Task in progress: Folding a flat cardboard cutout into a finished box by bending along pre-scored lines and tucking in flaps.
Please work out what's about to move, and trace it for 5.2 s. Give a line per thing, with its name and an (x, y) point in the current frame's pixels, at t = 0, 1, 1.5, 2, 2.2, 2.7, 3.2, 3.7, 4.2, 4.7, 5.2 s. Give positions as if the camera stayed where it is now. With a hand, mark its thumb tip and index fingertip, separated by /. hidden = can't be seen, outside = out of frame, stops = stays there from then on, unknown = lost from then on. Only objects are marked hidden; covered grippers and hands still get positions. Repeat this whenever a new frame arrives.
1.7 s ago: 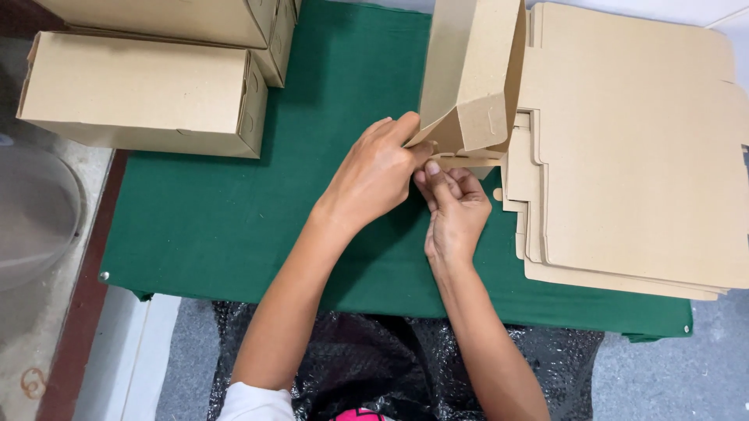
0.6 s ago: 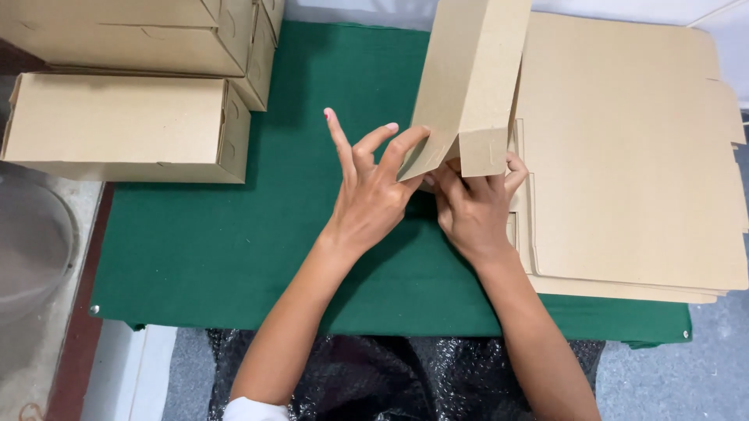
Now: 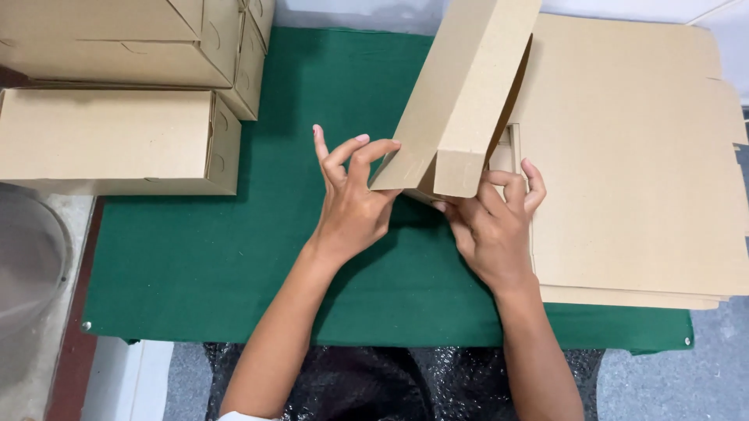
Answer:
brown cardboard box with hinged lid: (459, 111) (447, 132) (423, 142) (419, 170) (420, 176) (412, 164) (410, 166) (410, 164) (415, 153) (420, 158) (420, 158)
left hand: (396, 181)/(401, 184) (377, 181)/(366, 186) (346, 157)/(348, 169) (328, 160)/(330, 168) (332, 163)/(337, 170) (325, 151)/(329, 149) (325, 140)/(303, 159) (325, 143)/(311, 150) (318, 150)/(308, 148) (308, 135)/(313, 140) (314, 142)/(311, 143)
right hand: (439, 196)/(451, 199) (424, 218)/(422, 217) (525, 114)/(522, 108) (518, 144)/(531, 167) (509, 143)/(517, 172) (513, 155)/(517, 155) (503, 178)/(523, 176) (501, 191)/(504, 190) (524, 156)/(520, 145) (521, 158)/(519, 157) (506, 149)/(518, 155)

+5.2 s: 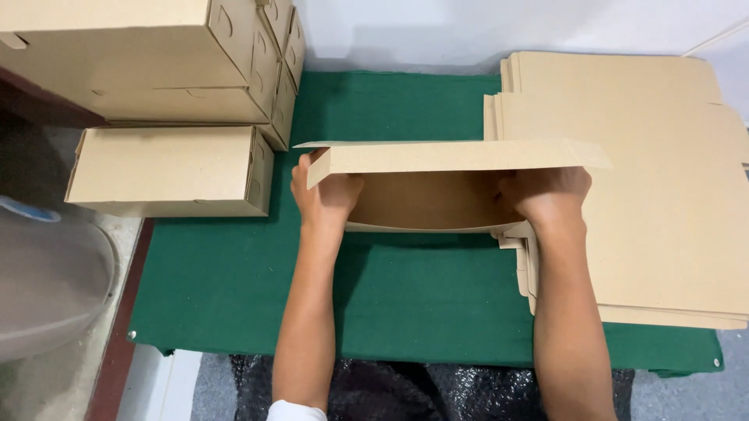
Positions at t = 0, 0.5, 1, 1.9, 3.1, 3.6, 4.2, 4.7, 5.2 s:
brown cardboard box with hinged lid: (435, 185) (435, 186) (434, 188) (428, 184) (423, 174) (420, 173) (405, 173) (367, 160) (418, 145)
left hand: (342, 171)/(339, 172) (346, 172)/(340, 181) (336, 170)/(333, 180) (315, 161)/(344, 143) (350, 179)/(331, 142) (320, 178)/(325, 142) (322, 166)/(309, 144) (288, 169)/(290, 148) (391, 228)/(378, 174)
right hand: (515, 176)/(525, 182) (518, 175)/(533, 176) (521, 172)/(530, 174) (525, 172)/(523, 167) (476, 230)/(513, 139) (437, 226)/(433, 216) (318, 189)/(338, 190) (344, 244)/(326, 232) (446, 232)/(430, 236)

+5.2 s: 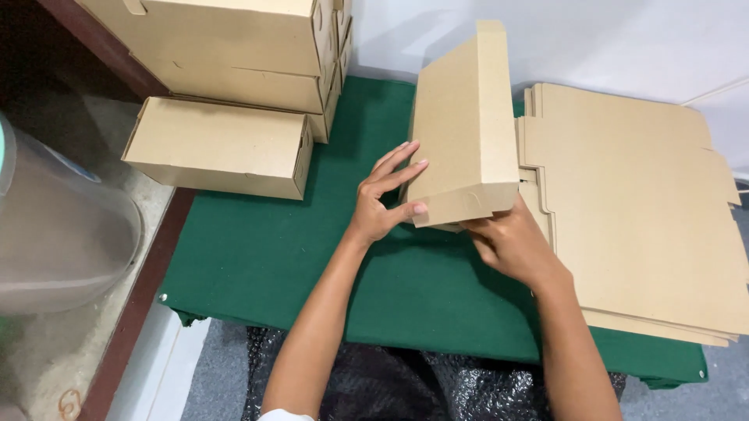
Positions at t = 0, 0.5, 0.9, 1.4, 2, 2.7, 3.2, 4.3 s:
brown cardboard box with hinged lid: (462, 143) (488, 161) (485, 148) (469, 140) (469, 149) (484, 151) (475, 145) (485, 141)
left hand: (432, 213)/(425, 164) (477, 260)/(478, 182) (479, 238)/(470, 177) (466, 218)/(456, 174) (468, 226)/(477, 200) (484, 225)/(491, 203) (472, 214)/(479, 200) (484, 206)/(495, 212)
right hand: (475, 224)/(461, 227) (460, 250)/(458, 246) (468, 239)/(461, 250) (454, 240)/(451, 235) (512, 220)/(518, 213) (534, 224)/(527, 221) (516, 218)/(495, 222) (480, 233)/(480, 217)

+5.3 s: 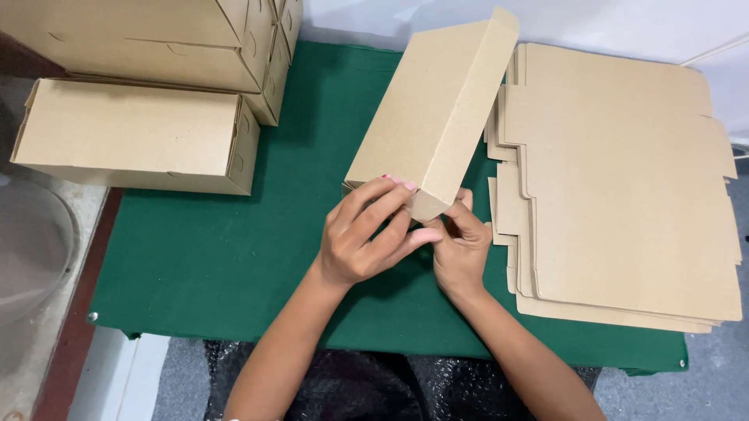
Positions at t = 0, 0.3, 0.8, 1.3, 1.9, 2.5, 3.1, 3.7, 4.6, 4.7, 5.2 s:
brown cardboard box with hinged lid: (431, 123) (431, 117) (423, 121) (407, 120) (409, 129) (406, 124) (413, 123) (414, 121) (413, 114) (411, 110) (416, 106)
left hand: (437, 221)/(414, 210) (434, 214)/(400, 199) (414, 208)/(403, 211) (419, 216)/(411, 212) (416, 224)/(410, 220) (402, 209)/(396, 213) (400, 214)/(393, 217) (401, 204)/(395, 210) (407, 196)/(410, 188) (405, 198)/(405, 196) (392, 180)/(387, 145)
right hand: (419, 211)/(419, 201) (425, 210)/(424, 203) (424, 207)/(414, 204) (425, 213)/(425, 203) (418, 225)/(411, 207) (422, 211)/(410, 198) (406, 226)/(406, 211) (411, 216)/(407, 200) (437, 205)/(438, 172) (431, 201)/(431, 172) (432, 194)/(434, 173)

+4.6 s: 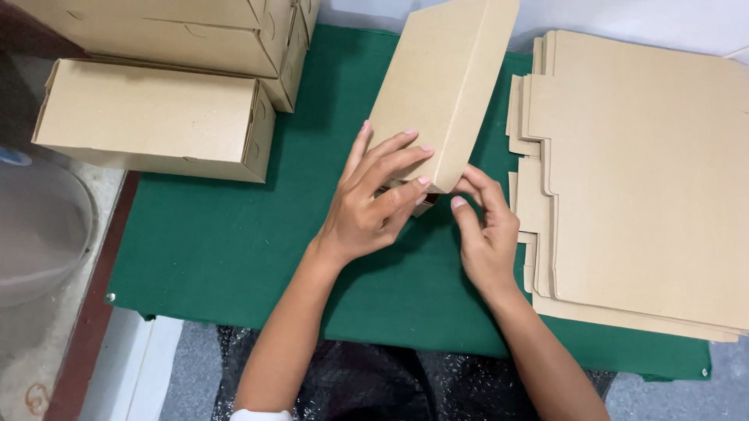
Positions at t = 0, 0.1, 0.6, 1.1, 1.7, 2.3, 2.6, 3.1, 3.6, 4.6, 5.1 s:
brown cardboard box with hinged lid: (435, 103) (434, 98) (438, 94) (449, 101) (436, 157) (457, 133) (442, 121) (432, 113) (428, 125) stops
left hand: (426, 188)/(430, 180) (423, 190)/(424, 188) (410, 171)/(407, 135) (442, 200)/(371, 105) (356, 192)/(344, 107) (435, 211)/(438, 182) (432, 235)/(438, 218) (439, 208)/(442, 193) (447, 223)/(443, 211) (445, 223)/(442, 213) (452, 219)/(453, 216)
right hand: (455, 198)/(458, 164) (449, 194)/(451, 164) (451, 187)/(454, 165) (426, 207)/(415, 180) (586, 157)/(616, 124) (542, 181)/(538, 175) (446, 262)/(480, 190) (455, 211)/(478, 181) (462, 206)/(474, 193) (445, 226)/(471, 195) (470, 206)/(485, 201)

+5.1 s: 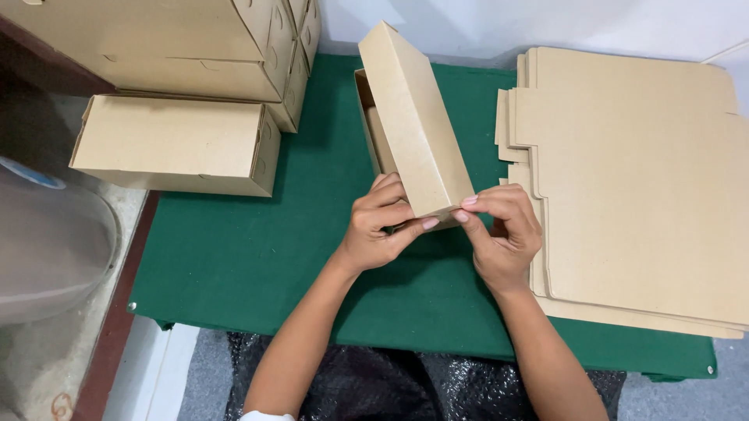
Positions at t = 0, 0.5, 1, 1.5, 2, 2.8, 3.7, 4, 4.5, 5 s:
left hand: (439, 219)/(438, 216) (441, 221)/(439, 216) (437, 226)/(433, 223) (433, 223)/(428, 220) (435, 227)/(432, 220) (435, 227)/(424, 219) (432, 227)/(430, 218) (435, 232)/(418, 217) (429, 216)/(400, 187) (433, 223)/(412, 196)
right hand: (455, 207)/(468, 202) (457, 214)/(471, 213) (459, 223)/(471, 221) (452, 219)/(463, 213) (454, 222)/(464, 220) (459, 220)/(466, 214) (458, 227)/(470, 219) (465, 226)/(476, 216) (461, 223)/(468, 215) (458, 225)/(465, 219)

